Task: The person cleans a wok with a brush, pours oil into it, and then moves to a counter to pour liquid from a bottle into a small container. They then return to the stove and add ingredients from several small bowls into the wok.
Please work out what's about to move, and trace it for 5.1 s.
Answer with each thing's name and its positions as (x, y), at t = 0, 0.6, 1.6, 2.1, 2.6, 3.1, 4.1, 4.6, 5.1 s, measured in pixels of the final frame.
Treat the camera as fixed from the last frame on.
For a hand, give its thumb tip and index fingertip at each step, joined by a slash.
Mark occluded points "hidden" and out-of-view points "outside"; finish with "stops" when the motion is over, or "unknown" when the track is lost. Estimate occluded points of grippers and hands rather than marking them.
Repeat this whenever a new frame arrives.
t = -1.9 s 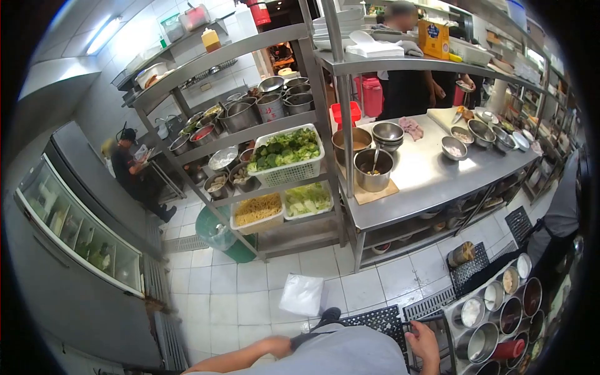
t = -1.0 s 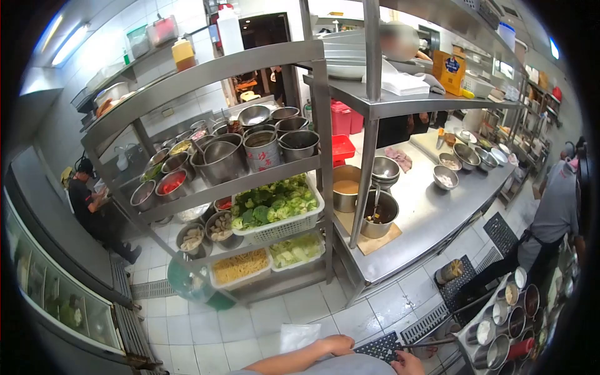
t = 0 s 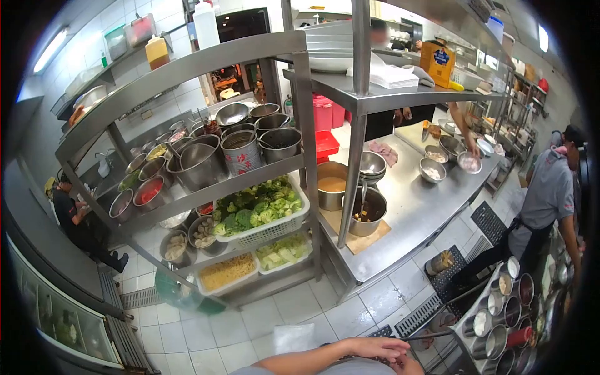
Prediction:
left hand: (397, 358)/(408, 351) (399, 348)/(401, 338) (364, 226)/(362, 198) (387, 43)/(348, 27) (376, 49)/(368, 48) (363, 46)/(353, 47) unknown
right hand: (393, 364)/(394, 357) (412, 359)/(411, 351) (393, 374)/(396, 369) outside outside (407, 369)/(411, 364) unknown

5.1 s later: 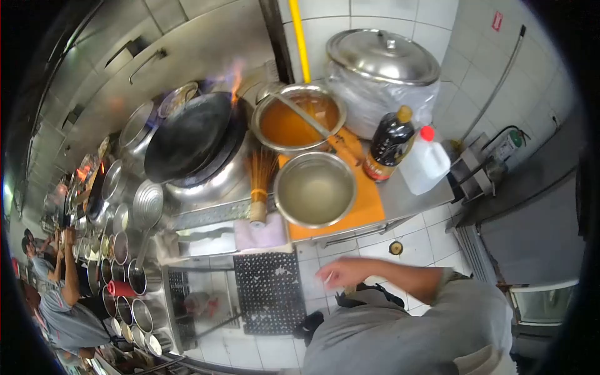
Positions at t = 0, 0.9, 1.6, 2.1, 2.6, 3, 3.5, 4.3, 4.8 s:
dark sauce bottle with gold cap: (388, 146) (388, 146) (421, 193) (278, 309) outside outside outside outside outside
left hand: (235, 368)/(221, 363) (403, 204)/(406, 176) (405, 212)/(396, 164) (257, 299)/(226, 287) outside outside outside unknown
right hand: (339, 271)/(331, 262) (408, 141)/(424, 126) (441, 158)/(424, 171) (246, 264)/(235, 276) outside outside outside outside outside

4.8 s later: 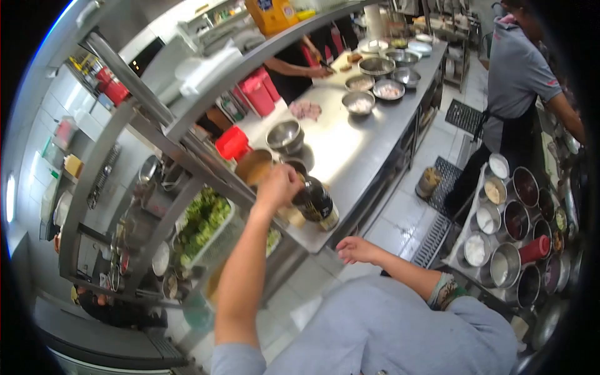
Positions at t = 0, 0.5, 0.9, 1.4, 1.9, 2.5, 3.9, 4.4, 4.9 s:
left hand: (298, 184)/(292, 182) (300, 186)/(294, 184) (300, 186)/(296, 182) (304, 188)/(292, 176) (305, 188)/(292, 177) (303, 190)/(291, 178) (302, 188)/(290, 175) (315, 183)/(296, 171) (316, 184)/(297, 171)
right hand: (340, 251)/(337, 245) (316, 211)/(325, 204) (315, 208)/(323, 205) (303, 182)/(300, 177) (303, 182)/(300, 179) (310, 191)/(312, 187) (305, 175)/(309, 175) (307, 174)/(313, 174) (306, 170)/(311, 168)

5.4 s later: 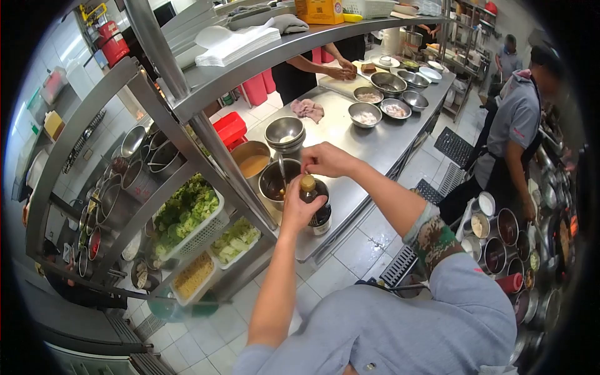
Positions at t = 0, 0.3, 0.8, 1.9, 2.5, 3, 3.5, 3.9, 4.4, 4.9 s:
dark sauce bottle with gold cap: (317, 202) (315, 203) (314, 209) (312, 208) (312, 208) (312, 208) (312, 208) (312, 208) (312, 204) (316, 214)
clear plastic cap seal: hidden (293, 171) (310, 197) hidden hidden hidden hidden hidden hidden hidden
left hand: (324, 198)/(307, 176) (322, 197)/(307, 177) (326, 199)/(308, 173) (308, 329)/(315, 324) (264, 359)/(271, 360) (168, 331)/(175, 326) (232, 327)/(234, 321) (281, 289)/(281, 273) (318, 183)/(303, 169) (324, 196)/(308, 191)
right hand: (310, 171)/(312, 167) (295, 169)/(293, 167) (321, 194)/(330, 193) (310, 346)/(306, 342) outside (255, 370)/(256, 366) (277, 368)/(283, 367) (333, 368)/(336, 369) (375, 348)/(377, 347) (327, 239)/(337, 220)

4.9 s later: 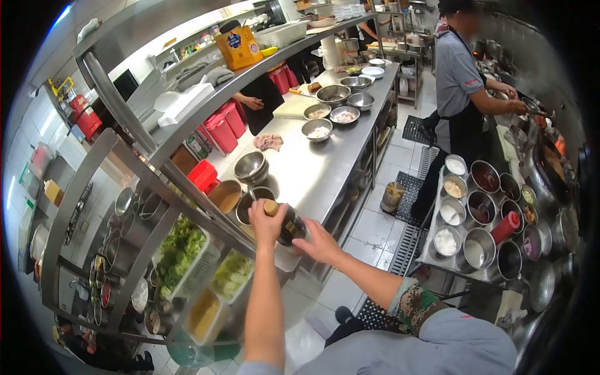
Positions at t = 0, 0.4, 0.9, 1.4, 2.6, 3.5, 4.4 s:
dark sauce bottle with gold cap: (289, 226) (287, 226) (343, 246) (362, 279) (325, 259) (319, 260) (282, 217)
left hand: (285, 206)/(271, 205) (282, 205)/(277, 204) (296, 261)/(288, 218) (283, 342)/(273, 321) (226, 326)/(249, 309) (278, 321)/(308, 292) (285, 196)/(273, 186)
right hand: (298, 241)/(303, 223) (291, 225)/(295, 224) (330, 205)/(345, 209) (355, 290)/(345, 268) (323, 301)/(313, 267) (350, 294)/(353, 277) (285, 222)/(287, 215)

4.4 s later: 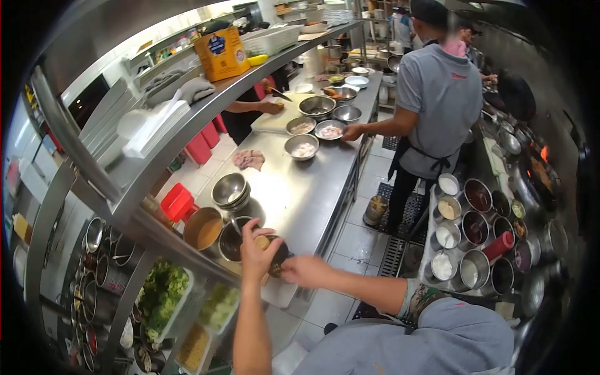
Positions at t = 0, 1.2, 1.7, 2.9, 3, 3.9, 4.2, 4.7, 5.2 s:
dark sauce bottle with gold cap: (275, 257) (273, 271) (274, 269) (268, 272) (268, 270) (263, 265) stops
left hand: (279, 237)/(263, 225) (272, 250)/(256, 240) (274, 250)/(257, 243) (257, 250)/(252, 241) (251, 248)/(248, 241) (264, 268)/(234, 265) (333, 350)/(328, 329) (300, 358)/(308, 350) outside
right hand: (281, 266)/(282, 257) (253, 255)/(255, 249) (254, 254)/(260, 251) (249, 256)/(249, 251) (246, 250)/(251, 246) (477, 335)/(452, 357) (443, 353)/(427, 356) (322, 369)/(309, 364) outside

